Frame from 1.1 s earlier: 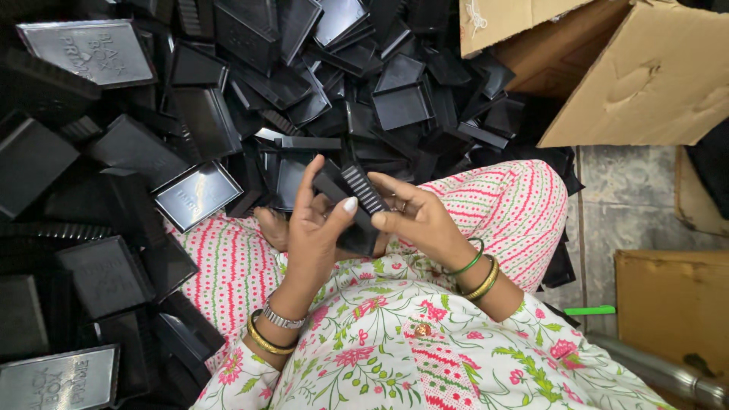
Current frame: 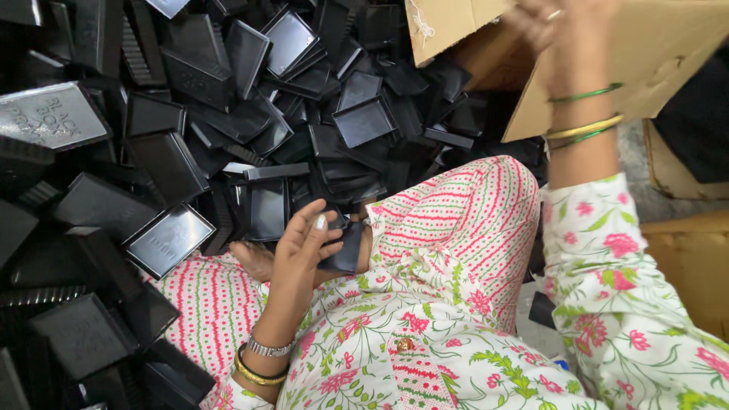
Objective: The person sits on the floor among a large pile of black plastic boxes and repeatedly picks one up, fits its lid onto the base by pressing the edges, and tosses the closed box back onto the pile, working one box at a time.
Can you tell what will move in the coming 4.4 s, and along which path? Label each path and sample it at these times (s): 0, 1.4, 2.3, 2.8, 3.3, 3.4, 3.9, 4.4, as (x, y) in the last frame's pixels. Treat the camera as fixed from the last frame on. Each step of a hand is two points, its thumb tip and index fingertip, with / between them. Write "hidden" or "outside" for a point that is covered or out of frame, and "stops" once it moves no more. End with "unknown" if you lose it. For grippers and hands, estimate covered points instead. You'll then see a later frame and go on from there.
black plastic box lid: (364, 122) (311, 222) (302, 222) (328, 226) (403, 123) (526, 13) hidden hidden
black ribbed plastic box base: hidden hidden (327, 222) (335, 220) (405, 121) (524, 13) hidden hidden
glossy black plastic box lid: (359, 90) (359, 90) (359, 90) (359, 90) (359, 90) (359, 90) (359, 90) (331, 41)
left hand: (320, 224)/(324, 204) (283, 221)/(300, 192) (302, 222)/(281, 185) (334, 228)/(304, 183) (332, 224)/(312, 189) (329, 224)/(311, 189) (319, 223)/(321, 199) (315, 222)/(320, 202)

